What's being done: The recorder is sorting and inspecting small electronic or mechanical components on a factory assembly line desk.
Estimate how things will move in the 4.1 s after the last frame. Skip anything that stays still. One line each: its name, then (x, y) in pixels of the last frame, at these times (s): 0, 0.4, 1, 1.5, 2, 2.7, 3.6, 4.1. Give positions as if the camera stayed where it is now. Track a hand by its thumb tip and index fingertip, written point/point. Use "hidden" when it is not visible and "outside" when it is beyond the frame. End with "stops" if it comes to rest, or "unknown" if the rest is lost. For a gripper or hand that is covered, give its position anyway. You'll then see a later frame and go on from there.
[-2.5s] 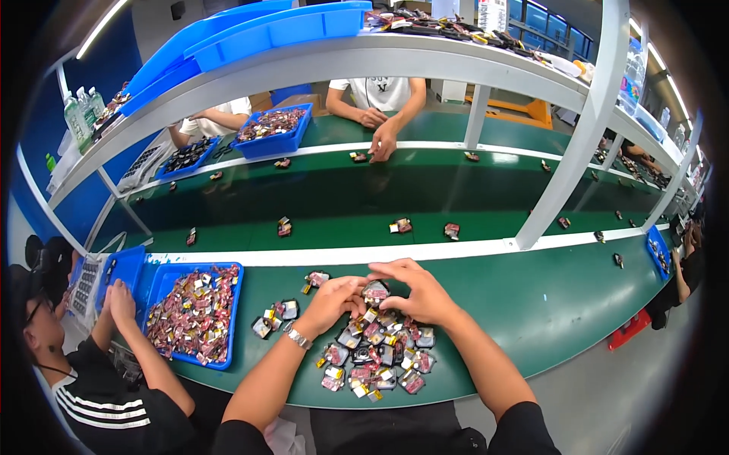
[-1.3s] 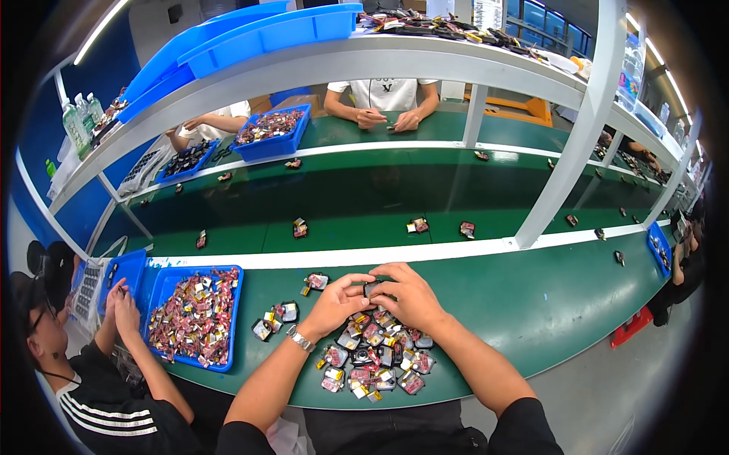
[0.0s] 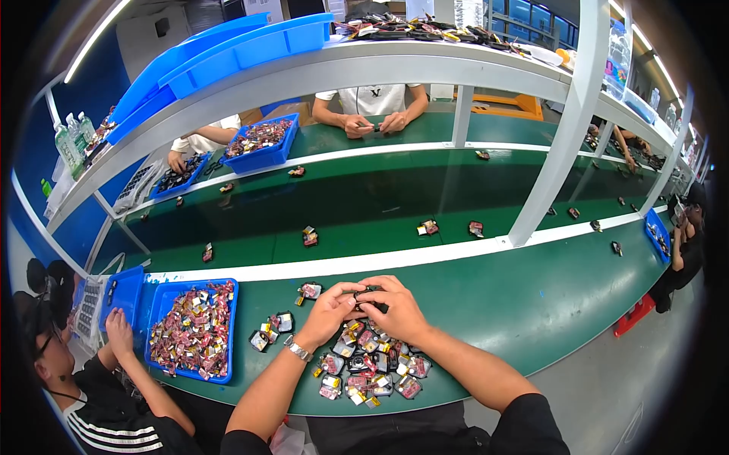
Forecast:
black casing with red circuit board: (367, 299) (382, 293) (367, 292) (354, 294) (360, 297) (381, 290) (407, 235) (407, 235)
black casing with red circuit board: (310, 237) (310, 237) (310, 237) (310, 237) (310, 237) (310, 237) (358, 228) (353, 308)
left hand: (354, 299)/(362, 288) (349, 298)/(355, 289) (350, 295)/(356, 284) (351, 296)/(358, 284) (353, 297)/(360, 286) (357, 302)/(359, 288) (346, 290)/(350, 286) (342, 284)/(363, 290)
right hand: (367, 306)/(362, 299) (367, 307)/(359, 299) (369, 302)/(366, 293) (363, 302)/(363, 295) (363, 301)/(367, 295) (366, 297)/(365, 285) (352, 240)/(374, 223) (365, 315)/(358, 281)

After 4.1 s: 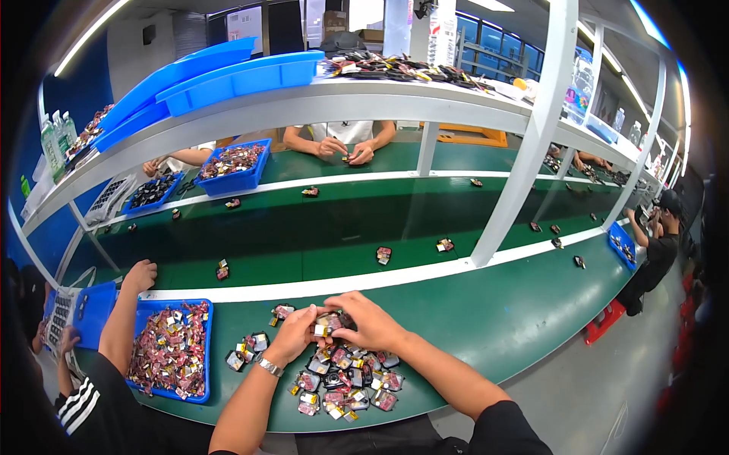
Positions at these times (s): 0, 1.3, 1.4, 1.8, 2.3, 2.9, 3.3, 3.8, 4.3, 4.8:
black casing with red circuit board: (329, 325) (379, 310) stops
left hand: (313, 306)/(333, 312) (310, 308)/(317, 293) (312, 311)/(318, 296) (319, 316)/(322, 300) (321, 321)/(325, 306) (317, 316)/(325, 305) stops
right hand: (337, 335)/(330, 303) (359, 308)/(345, 287) (330, 316)/(325, 298) (332, 318)/(330, 312) (332, 325)/(330, 321) (329, 324)/(328, 317) (329, 324)/(323, 315) (327, 322)/(322, 313) (331, 317)/(327, 311) (329, 319)/(327, 311)

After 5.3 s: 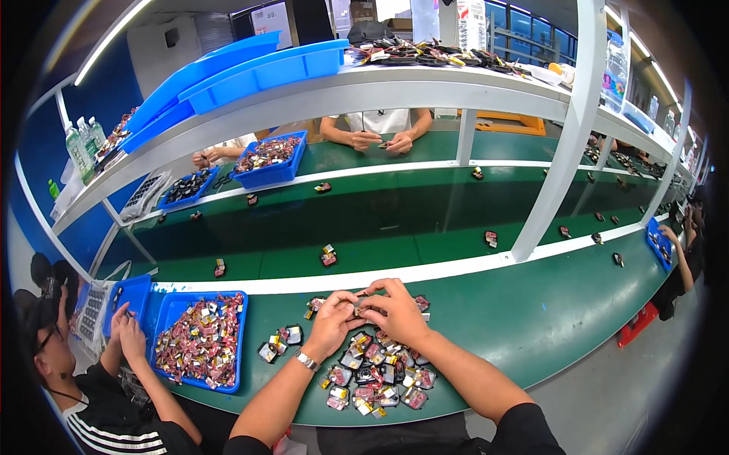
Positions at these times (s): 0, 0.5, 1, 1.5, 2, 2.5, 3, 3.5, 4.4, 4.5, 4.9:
black casing with red circuit board: (363, 305) (371, 305) (370, 307) (366, 306) (366, 304) (367, 305) (364, 304) (359, 305) (360, 301) (363, 300) (415, 258)
left hand: (351, 307)/(353, 300) (361, 311)/(362, 308) (357, 309)/(360, 303) (355, 308)/(360, 298) (354, 308)/(359, 297) (354, 308)/(358, 299) (353, 306)/(356, 296) (355, 307)/(357, 297) (353, 309)/(357, 297) (354, 306)/(356, 293) (346, 302)/(348, 280)
right hand: (367, 314)/(367, 306) (370, 315)/(370, 308) (368, 316)/(368, 309) (367, 315)/(365, 309) (365, 316)/(362, 308) (365, 315)/(361, 306) (367, 311)/(364, 303) (366, 311)/(365, 302) (362, 313)/(362, 301) (362, 315)/(363, 302) (415, 259)/(419, 252)

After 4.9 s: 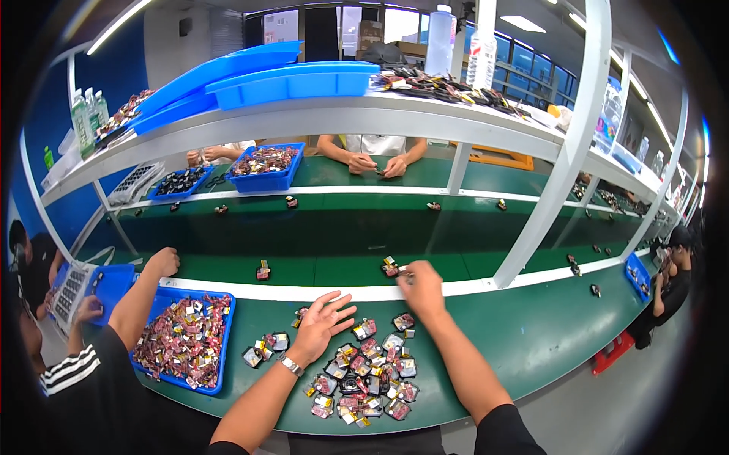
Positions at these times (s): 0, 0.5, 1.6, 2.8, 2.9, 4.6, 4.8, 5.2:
black casing with red circuit board: (407, 276) (504, 261) stops
black casing with red circuit board: (390, 268) (392, 269) (356, 320) (371, 326) (372, 326) (362, 321) stops
left hand: (337, 313)/(339, 293) (348, 315)/(355, 306) (349, 320)/(359, 311) (351, 324)/(360, 315) (351, 324)/(360, 315) (348, 322)/(354, 311) stops
right hand: (404, 279)/(408, 272) (398, 276)/(413, 263) (369, 332)/(362, 321) (363, 334)/(361, 328) (363, 334)/(361, 328) (362, 329)/(360, 321) stops

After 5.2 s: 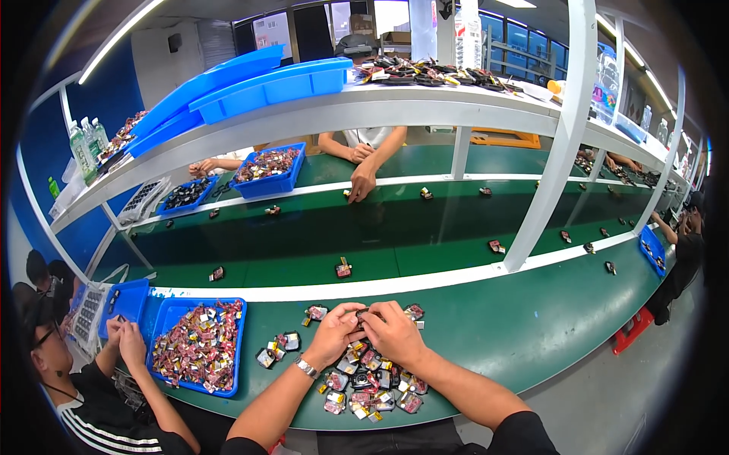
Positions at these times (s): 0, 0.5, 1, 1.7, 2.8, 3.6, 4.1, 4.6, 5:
black casing with red circuit board: (362, 317) (361, 318) (365, 316) (375, 316) (373, 315) (473, 253) stops
black casing with red circuit board: (343, 270) (343, 270) (343, 270) (343, 270) (343, 270) (415, 259) (376, 332) (379, 330) hidden
left hand: (356, 320)/(362, 308) (355, 320)/(362, 308) (355, 317)/(360, 308) (356, 321)/(364, 309) (357, 320)/(361, 305) (337, 306)/(340, 300) (325, 298)/(337, 303) (332, 306)/(341, 303) (323, 295)/(332, 294)
right hand: (369, 325)/(366, 316) (367, 323)/(367, 316) (368, 322)/(369, 317) (368, 318)/(370, 308) (375, 313)/(376, 306) (387, 266)/(398, 254) (358, 331)/(351, 305) (354, 324)/(348, 308) (385, 293)/(386, 285)

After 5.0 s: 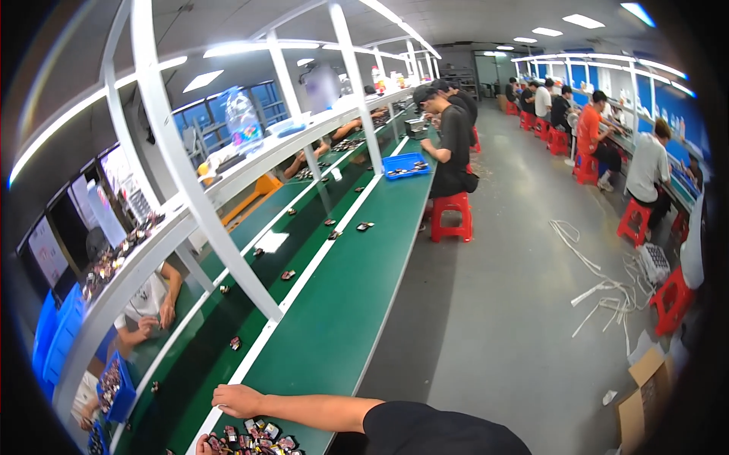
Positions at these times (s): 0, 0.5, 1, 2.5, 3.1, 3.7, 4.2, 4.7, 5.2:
black casing with red circuit board: hidden hidden hidden (154, 436) (156, 437) (164, 432) (167, 430) stops
left hand: (203, 444)/(207, 438) (192, 438)/(192, 426) (198, 440)/(203, 435) (218, 445)/(219, 438) (224, 445)/(223, 437) stops
right hand: (222, 411)/(217, 407) (259, 378)/(257, 376) (210, 427)/(266, 425) (225, 436)/(213, 431) (235, 443)/(229, 440) (235, 446)/(232, 444) (233, 444)/(230, 442) stops

